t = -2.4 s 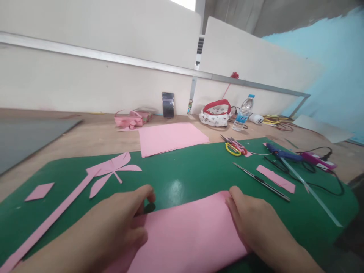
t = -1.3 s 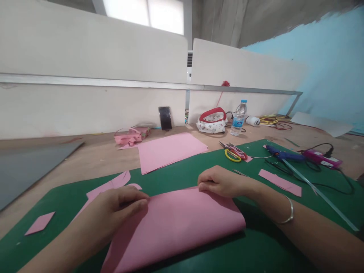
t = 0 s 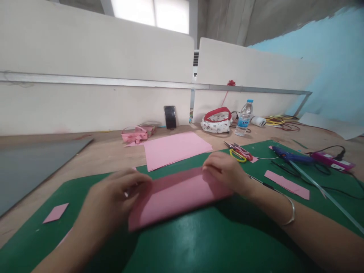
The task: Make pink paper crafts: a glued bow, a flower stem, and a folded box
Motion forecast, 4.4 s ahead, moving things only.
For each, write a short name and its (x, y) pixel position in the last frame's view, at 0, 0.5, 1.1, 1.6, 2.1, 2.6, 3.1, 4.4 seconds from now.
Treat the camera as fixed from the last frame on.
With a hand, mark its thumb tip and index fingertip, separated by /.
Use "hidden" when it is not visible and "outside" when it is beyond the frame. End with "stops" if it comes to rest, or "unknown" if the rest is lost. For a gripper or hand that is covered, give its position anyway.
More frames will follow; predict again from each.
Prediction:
pink paper sheet: (179, 196) (176, 207) (176, 209) (176, 206) (183, 209) (187, 208) (184, 209) (181, 206)
left hand: (146, 186)/(149, 191) (127, 251)/(149, 238) (133, 259)/(149, 265) (188, 220)/(192, 224) (201, 213)/(200, 191) (191, 209)/(186, 182) (166, 201)/(166, 180) (172, 211)/(174, 188)
right hand: (204, 170)/(205, 175) (217, 209)/(223, 217) (215, 214)/(222, 223) (214, 215)/(220, 225) (215, 218)/(215, 225) (216, 219)/(212, 226) (215, 212)/(220, 224) (185, 213)/(192, 176)

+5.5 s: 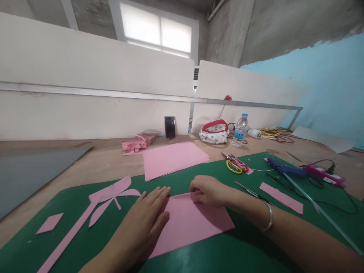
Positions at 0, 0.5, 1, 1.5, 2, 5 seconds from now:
pink paper sheet: (182, 223) (188, 186) (178, 168) (172, 190) (175, 189) (165, 217)
left hand: (165, 212)/(169, 192) (166, 154)/(153, 134) (168, 183)/(163, 183) (155, 196)/(151, 200) (150, 178)/(146, 176) unknown
right hand: (193, 198)/(191, 195) (201, 176)/(201, 177) (191, 179)/(188, 177) (197, 174)/(195, 153) (201, 166)/(199, 171) (200, 204)/(209, 209)

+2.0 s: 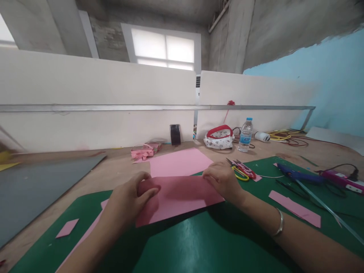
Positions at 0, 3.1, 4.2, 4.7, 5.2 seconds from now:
pink paper sheet: (179, 197) (170, 226) (171, 226) (171, 226) (173, 222)
right hand: (205, 174)/(203, 179) (205, 213)/(215, 219) (204, 214)/(214, 214) (206, 213)/(215, 210) (214, 206)/(218, 200)

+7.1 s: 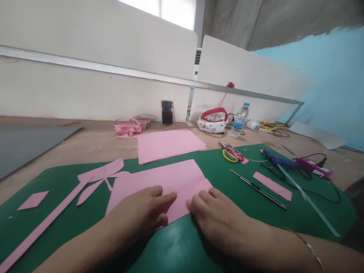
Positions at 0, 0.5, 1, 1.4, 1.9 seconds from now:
pink paper sheet: (162, 191) (164, 193) (159, 194) (161, 196) (161, 198)
left hand: (159, 214)/(173, 205) (160, 214)/(174, 204) (166, 213)/(175, 204) (160, 219)/(158, 191) (97, 271)/(115, 218)
right hand: (199, 215)/(196, 216) (203, 225)/(187, 212) (216, 209)/(197, 209) (206, 220)/(185, 216) (206, 221)/(187, 216)

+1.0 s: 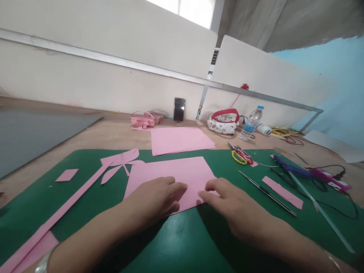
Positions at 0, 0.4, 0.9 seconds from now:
left hand: (177, 202)/(184, 196) (171, 207)/(170, 182) (117, 242)/(134, 199)
right hand: (224, 205)/(205, 203) (214, 215)/(194, 208) (213, 215)/(195, 208)

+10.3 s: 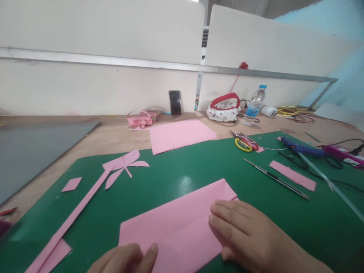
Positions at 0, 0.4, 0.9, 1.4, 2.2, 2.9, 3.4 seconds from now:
pink paper sheet: (176, 231) (178, 221) (178, 216) (177, 189) (177, 170) (191, 146) (170, 171)
right hand: (221, 249)/(212, 224) (228, 226)/(213, 224) (215, 207)/(210, 194) (209, 172)/(204, 179) (209, 156)/(207, 160) (212, 149)/(211, 155) (183, 208)/(178, 216)

